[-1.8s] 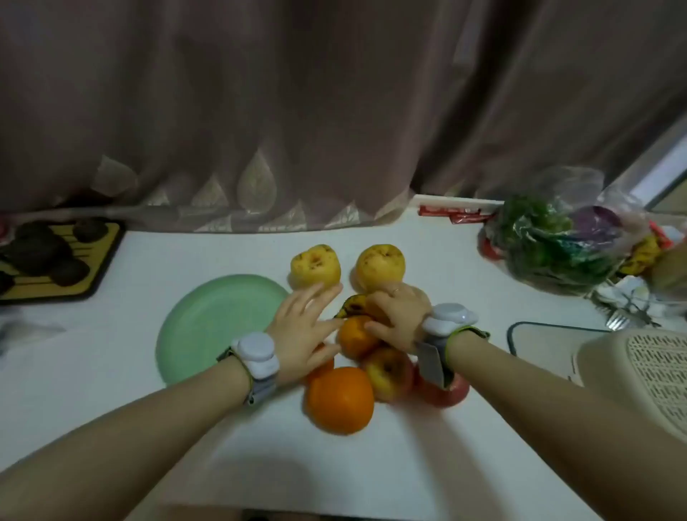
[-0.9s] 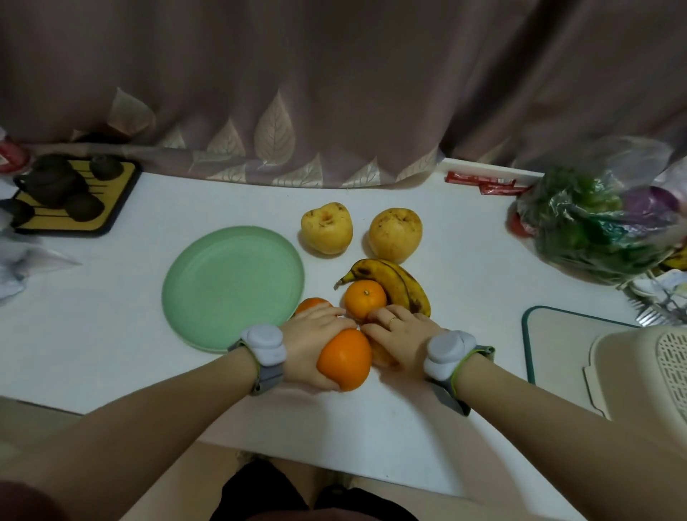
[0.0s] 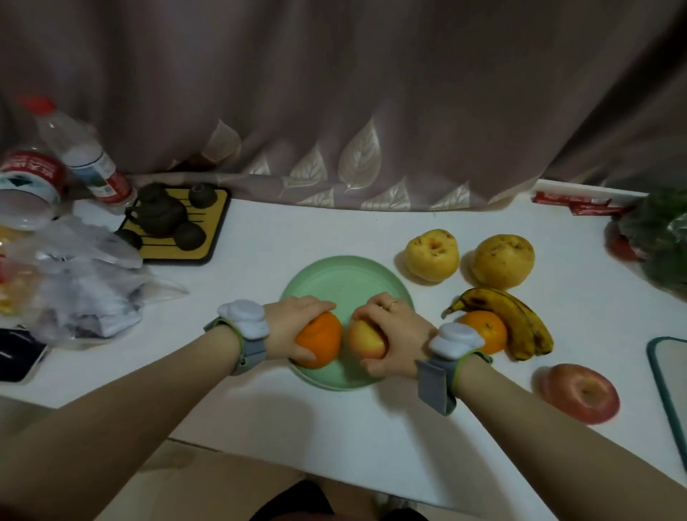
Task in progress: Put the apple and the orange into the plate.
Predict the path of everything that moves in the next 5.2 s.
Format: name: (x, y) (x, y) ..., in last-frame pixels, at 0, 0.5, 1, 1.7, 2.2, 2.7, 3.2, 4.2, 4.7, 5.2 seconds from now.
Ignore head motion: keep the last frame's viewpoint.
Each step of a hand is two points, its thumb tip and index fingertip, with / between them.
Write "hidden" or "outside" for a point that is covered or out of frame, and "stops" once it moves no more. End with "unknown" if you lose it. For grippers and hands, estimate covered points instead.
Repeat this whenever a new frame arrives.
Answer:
large knobbed orange: (317, 339) (314, 334) (329, 319) (315, 311) stops
red-yellow apple: (367, 337) (354, 354) (338, 363) (360, 349) (365, 356) (366, 356) (341, 353) (326, 347) (309, 352) (312, 348)
red apple: (581, 393) (581, 393) (581, 393) (581, 393) (604, 397) (548, 363) (393, 346) (361, 370) (351, 373) (342, 379)
left hand: (317, 355)/(332, 301) (319, 357)/(314, 303) (342, 341)/(340, 292) (368, 393)/(386, 333) (380, 375)/(386, 337) (380, 370)/(382, 334) (351, 369)/(346, 334) (331, 343)/(326, 324) (321, 363)/(298, 345) (333, 364)/(301, 333)
right hand: (361, 364)/(352, 313) (356, 384)/(356, 322) (331, 358)/(383, 292) (354, 372)/(374, 320) (530, 370)/(543, 347) (518, 371)/(532, 333) (376, 369)/(383, 304) (365, 384)/(352, 338) (358, 372)/(348, 348) (345, 370)/(338, 325)

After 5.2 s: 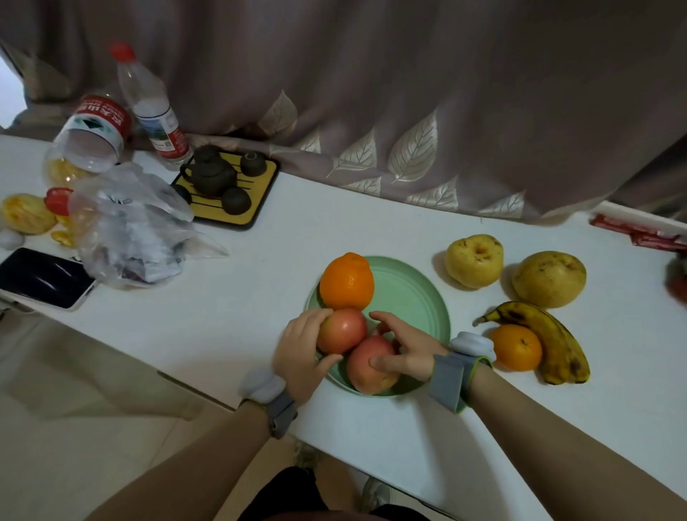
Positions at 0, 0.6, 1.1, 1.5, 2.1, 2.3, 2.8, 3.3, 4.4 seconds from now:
large knobbed orange: (347, 283) (343, 282) (341, 283) (339, 287) (333, 288) (331, 290) (332, 285) (334, 286) (369, 295)
red-yellow apple: (341, 330) (336, 337) (336, 337) (329, 335) (339, 333) (334, 329) (330, 321) (334, 324) (356, 328)
red apple: (372, 364) (363, 360) (363, 360) (363, 360) (363, 360) (363, 360) (352, 369) (350, 381) (350, 381)
left hand: (361, 349)/(331, 313) (327, 289)/(316, 270) (350, 295)/(323, 250) (349, 296)/(346, 253) (348, 314)/(345, 259) (348, 328)/(353, 271) (346, 308)/(348, 266) (332, 296)/(311, 266) (366, 314)/(361, 267)
right hand: (369, 358)/(367, 313) (351, 294)/(371, 267) (339, 307)/(360, 280) (320, 352)/(367, 278) (331, 331)/(363, 304) (362, 367)/(377, 307) (338, 404)/(361, 329) (338, 332)/(363, 295) (454, 390)/(466, 346)

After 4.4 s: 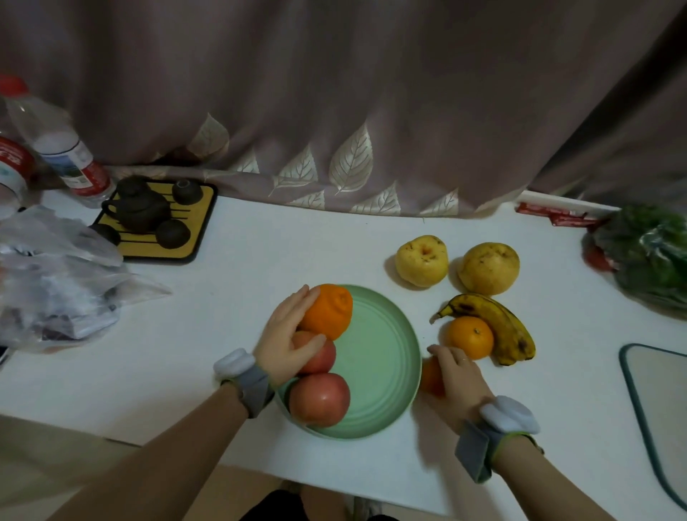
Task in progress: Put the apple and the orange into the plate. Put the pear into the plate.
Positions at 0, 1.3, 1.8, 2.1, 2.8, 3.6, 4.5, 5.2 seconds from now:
large knobbed orange: (326, 310) (328, 309) (324, 312) (324, 312) (324, 312) (324, 312) (367, 313) (359, 312)
red-yellow apple: (315, 352) (336, 373) (336, 373) (336, 373) (336, 373) (333, 335) stops
red apple: (319, 400) (319, 400) (319, 400) (321, 397) (328, 389) stops
small dark orange: (435, 376) (376, 401) (376, 401) (378, 400) (367, 413) (359, 420) stops
yellow pear: (422, 261) (417, 256) (421, 252) (407, 317) (390, 357) (398, 388) (402, 384) (402, 384)
large darker yellow pear: (488, 269) (488, 269) (488, 269) (488, 269) (488, 269) (488, 269) (483, 263) (418, 295)
left hand: (326, 332)/(314, 284) (351, 358)/(354, 326) (345, 373)/(340, 352) (383, 430)/(364, 367) (370, 399)/(353, 362) (351, 349)/(324, 299) (362, 342)/(385, 336) (424, 339)/(392, 259)
right hand: (422, 388)/(427, 343) (401, 267)/(431, 241) (403, 268)/(432, 228) (400, 352)/(399, 283) (386, 381)/(375, 319) (368, 353)/(379, 298) (466, 276)/(481, 239) (434, 279)/(408, 267)

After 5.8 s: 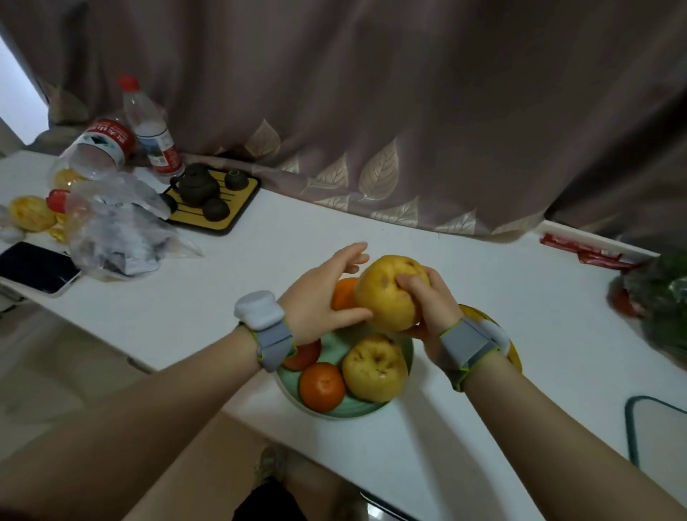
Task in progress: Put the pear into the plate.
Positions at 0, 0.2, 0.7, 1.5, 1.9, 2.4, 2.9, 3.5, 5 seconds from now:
large knobbed orange: (346, 295) (346, 295) (346, 295) (346, 295) (346, 295) (361, 307) (356, 295) (358, 300) (356, 303)
red apple: (302, 354) (301, 348) (299, 332) (285, 336) stops
small dark orange: (321, 387) (322, 387) (324, 386) (327, 384) (316, 384) (302, 385) stops
yellow pear: (375, 368) (375, 368) (375, 368) (375, 368) (379, 370) (359, 381) (359, 381) (359, 381) (351, 390)
large darker yellow pear: (392, 292) (402, 312) (398, 322) (412, 328) (407, 315) (409, 322) (396, 321) (387, 319) (381, 325)
left hand: (376, 317)/(365, 245) (325, 391)/(325, 353) (324, 410)/(325, 359) (346, 416)/(348, 341) (388, 401)/(372, 344) (359, 331)/(363, 292) (365, 289)/(360, 267) (369, 296)/(364, 258) (286, 433)/(315, 369)
right hand: (395, 273)/(401, 266) (404, 292)/(411, 284) (401, 302)/(406, 290) (417, 311)/(418, 300) (410, 297)/(414, 291) (417, 308)/(421, 308) (398, 310)/(412, 303) (374, 309)/(404, 297) (341, 424)/(332, 343)

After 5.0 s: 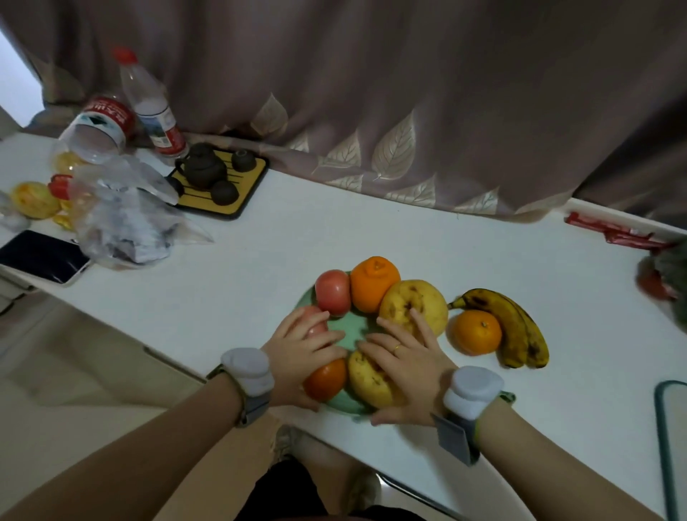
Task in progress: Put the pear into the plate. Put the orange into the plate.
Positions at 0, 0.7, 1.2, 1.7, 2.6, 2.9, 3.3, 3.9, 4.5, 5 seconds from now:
small dark orange: (324, 377) (308, 322) (330, 317) (349, 328) (366, 323) (404, 358) (406, 384) (390, 381) (346, 320) (347, 320)
yellow pear: (374, 378) (347, 378) (352, 381) (352, 381) (352, 381) (352, 381) (360, 373) (339, 370) stops
large darker yellow pear: (413, 309) (413, 309) (404, 335) (406, 328) (398, 335) stops
left hand: (309, 422)/(335, 358) (326, 334)/(314, 297) (348, 327)/(336, 294) (368, 349)/(359, 301) (389, 333)/(370, 296) (404, 345)/(397, 315) (376, 405)/(370, 330) (354, 384)/(346, 311) (355, 323)/(341, 293) (351, 325)/(338, 295)
right hand: (366, 414)/(354, 332) (349, 404)/(339, 332) (388, 346)/(422, 309) (415, 301)/(434, 321) (392, 360)/(392, 301) (391, 381)/(385, 319) (421, 404)/(400, 367) (388, 400)/(388, 344) (386, 305)/(383, 284) (483, 346)/(465, 304)

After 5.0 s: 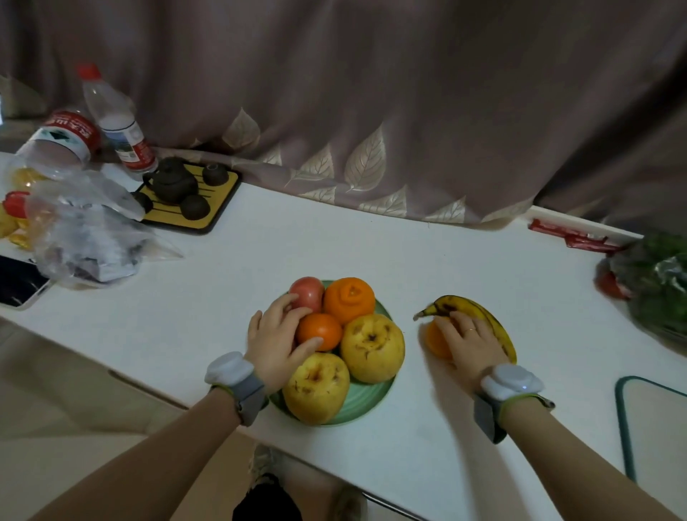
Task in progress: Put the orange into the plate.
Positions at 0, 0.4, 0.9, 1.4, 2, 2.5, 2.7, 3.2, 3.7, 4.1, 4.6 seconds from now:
small dark orange: (319, 332) (317, 332) (303, 321) (295, 314) (293, 309) (311, 330) (314, 330) (271, 288) (290, 302) (288, 303) (280, 306)
small light orange: (438, 338) (437, 319) (345, 319) (319, 332) (311, 328) (346, 319) (351, 319) (304, 323) (309, 325) (303, 322) (311, 324)
left hand: (321, 338)/(310, 308) (322, 338)/(311, 307) (311, 325)/(306, 306) (296, 318)/(292, 300) (290, 333)/(296, 284) (297, 348)/(316, 305) (308, 346)/(328, 306) (268, 294)/(277, 270) (291, 316)/(290, 279) (294, 322)/(290, 284) (291, 329)/(280, 287)
right hand: (454, 352)/(436, 311) (417, 333)/(436, 294) (333, 340)/(351, 291) (307, 356)/(328, 287) (299, 325)/(320, 284) (332, 329)/(369, 275) (336, 325)/(376, 277) (291, 339)/(317, 291) (309, 337)/(332, 305) (317, 316)/(329, 289) (296, 337)/(328, 294)

